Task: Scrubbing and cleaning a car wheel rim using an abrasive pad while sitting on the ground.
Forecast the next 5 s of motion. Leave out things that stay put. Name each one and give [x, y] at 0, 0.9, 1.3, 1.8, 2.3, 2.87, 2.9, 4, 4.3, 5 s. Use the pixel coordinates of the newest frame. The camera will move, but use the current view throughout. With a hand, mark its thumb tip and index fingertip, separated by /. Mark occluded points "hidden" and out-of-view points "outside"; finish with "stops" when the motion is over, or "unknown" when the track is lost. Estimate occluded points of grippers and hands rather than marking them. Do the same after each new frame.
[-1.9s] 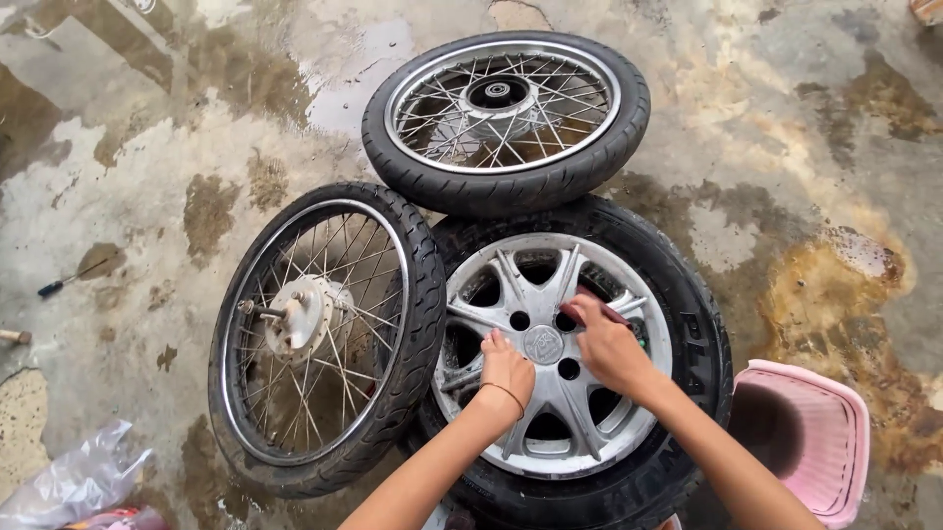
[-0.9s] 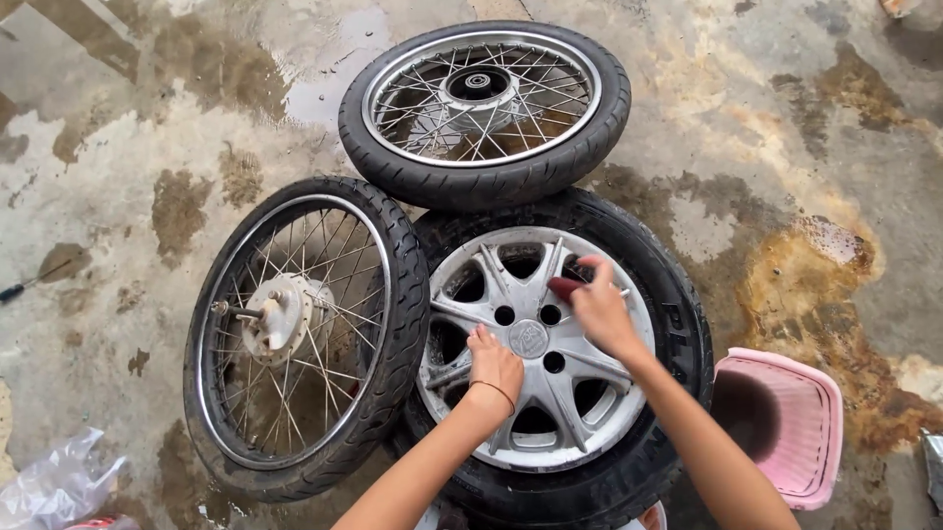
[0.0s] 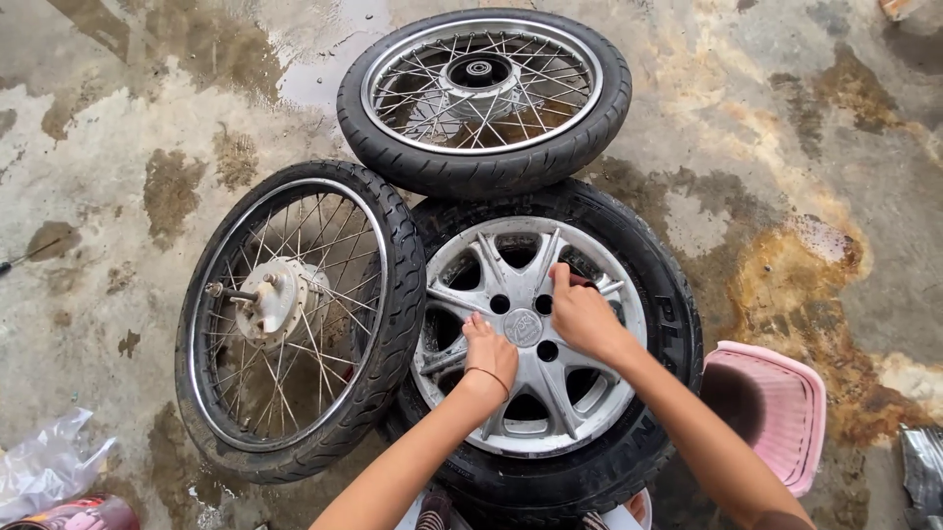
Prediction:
dark red abrasive pad: [578, 281] [733, 422] [796, 384] [728, 324] [628, 287] [624, 262] [626, 261] [600, 226] [664, 281] [792, 378]
left hand: [507, 344]/[492, 330] [502, 358]/[501, 347] [503, 353]/[501, 344] [503, 350]/[503, 336] [505, 346]/[497, 331] [506, 350]/[496, 335] [505, 351]/[496, 335] [518, 358]/[493, 333] [519, 355]/[495, 335] [503, 353]/[503, 342]
right hand: [558, 305]/[553, 280] [729, 418]/[749, 407] [792, 381]/[840, 383] [724, 337]/[750, 301] [615, 310]/[608, 273] [618, 288]/[596, 259] [622, 291]/[601, 261] [570, 261]/[568, 219] [674, 308]/[663, 267] [791, 387]/[821, 360]

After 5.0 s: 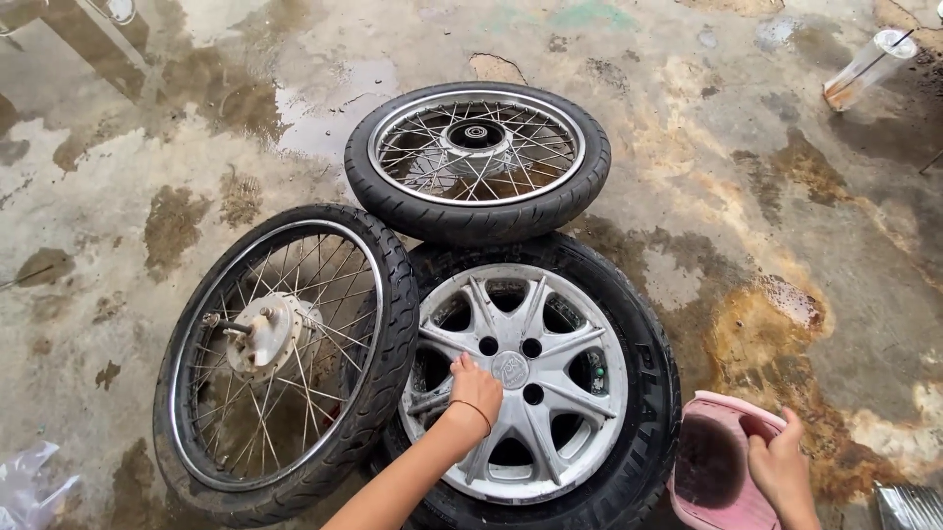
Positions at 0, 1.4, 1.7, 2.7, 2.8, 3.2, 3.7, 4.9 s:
dark red abrasive pad: [760, 428] [627, 312] [615, 325] [557, 339] [562, 319] [560, 313] [561, 299] [712, 468]
left hand: [487, 396]/[487, 385] [498, 405]/[476, 368] stops
right hand: [759, 437]/[785, 412] [604, 327]/[595, 300] [593, 334]/[586, 304] [500, 372]/[531, 325] [501, 339]/[543, 300] [543, 331]/[564, 291] [512, 311]/[550, 279] [702, 479]/[743, 458]

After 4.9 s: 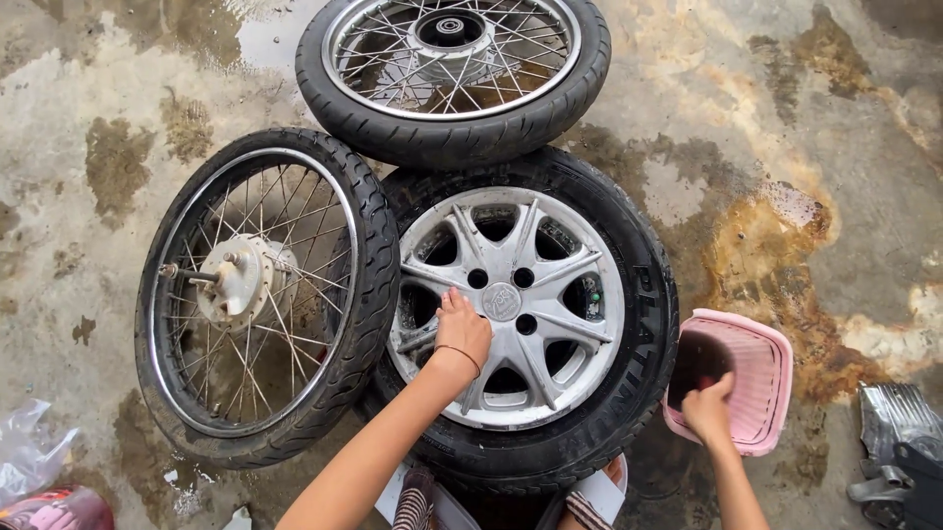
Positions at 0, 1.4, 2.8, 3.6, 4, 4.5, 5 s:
dark red abrasive pad: [706, 384] [631, 287] [624, 302] [638, 260] [649, 259] [640, 264] [640, 271]
left hand: [490, 332]/[468, 301] [483, 342]/[465, 298] [498, 336]/[467, 295] [500, 342]/[463, 300] [500, 342]/[464, 299] [500, 340]/[467, 297] [508, 339]/[466, 299]
right hand: [695, 395]/[737, 373] [563, 328]/[605, 268] [569, 343]/[601, 286] [583, 291]/[612, 248] [622, 280]/[625, 250] [610, 286]/[617, 251] [614, 299]/[612, 262]

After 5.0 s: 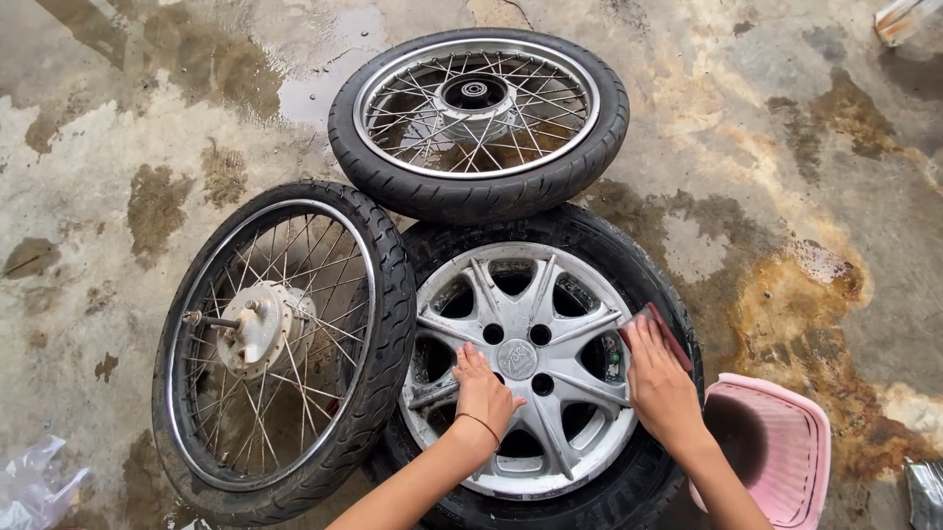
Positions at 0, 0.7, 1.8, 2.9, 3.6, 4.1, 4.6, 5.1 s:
dark red abrasive pad: [662, 334] [764, 364] [603, 326] [615, 297] [595, 304] [596, 301] [546, 332] [565, 390]
left hand: [523, 397]/[481, 353] [522, 397]/[482, 349] [600, 313]/[593, 311] [617, 297]/[616, 290] [588, 300]/[586, 304] [592, 301]/[584, 302] [547, 337]/[543, 327] [564, 375]/[560, 362]
right hand: [634, 362]/[632, 324] [745, 374]/[741, 349] [627, 326]/[616, 313] [649, 354]/[651, 340] [646, 354]/[648, 339] [643, 353]/[645, 339] [639, 365]/[640, 351] [593, 370]/[549, 377]

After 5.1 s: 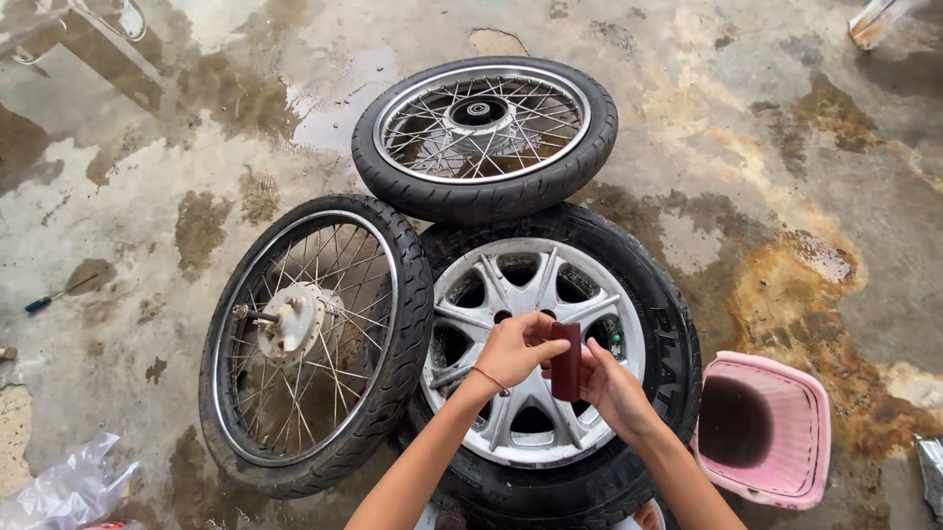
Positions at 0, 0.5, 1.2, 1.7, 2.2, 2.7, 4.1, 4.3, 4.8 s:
dark red abrasive pad: [566, 361] [571, 381] [598, 387] [587, 393] [574, 369] [575, 363] [688, 312] [628, 307] [611, 285]
left hand: [564, 345]/[560, 336] [558, 359]/[542, 356] [581, 381]/[575, 365] [570, 384]/[582, 356] [559, 365]/[541, 307] [550, 363]/[528, 313] [543, 355]/[533, 334] [528, 342]/[464, 292] [534, 373]/[487, 311]
right hand: [590, 341]/[552, 352] [584, 385]/[564, 356] [615, 384]/[635, 350] [598, 398]/[615, 361] [604, 369]/[575, 354] [587, 367]/[578, 348] [687, 330]/[694, 311] [637, 337]/[631, 302] [607, 320]/[591, 288]

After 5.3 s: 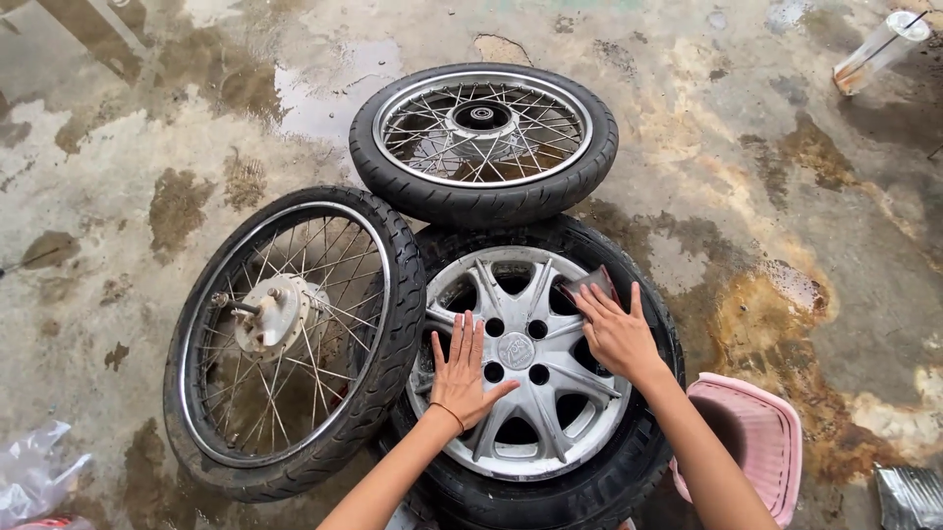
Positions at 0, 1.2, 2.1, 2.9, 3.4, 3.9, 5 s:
dark red abrasive pad: [589, 289] [601, 297] [579, 286] [615, 314] [691, 365] [767, 415] [610, 305]
right hand: [587, 325]/[574, 297] [575, 322]/[583, 291] [574, 308]/[578, 272] [608, 317]/[615, 288] [740, 437]/[746, 458] [755, 418]/[762, 446] [594, 327]/[598, 301]

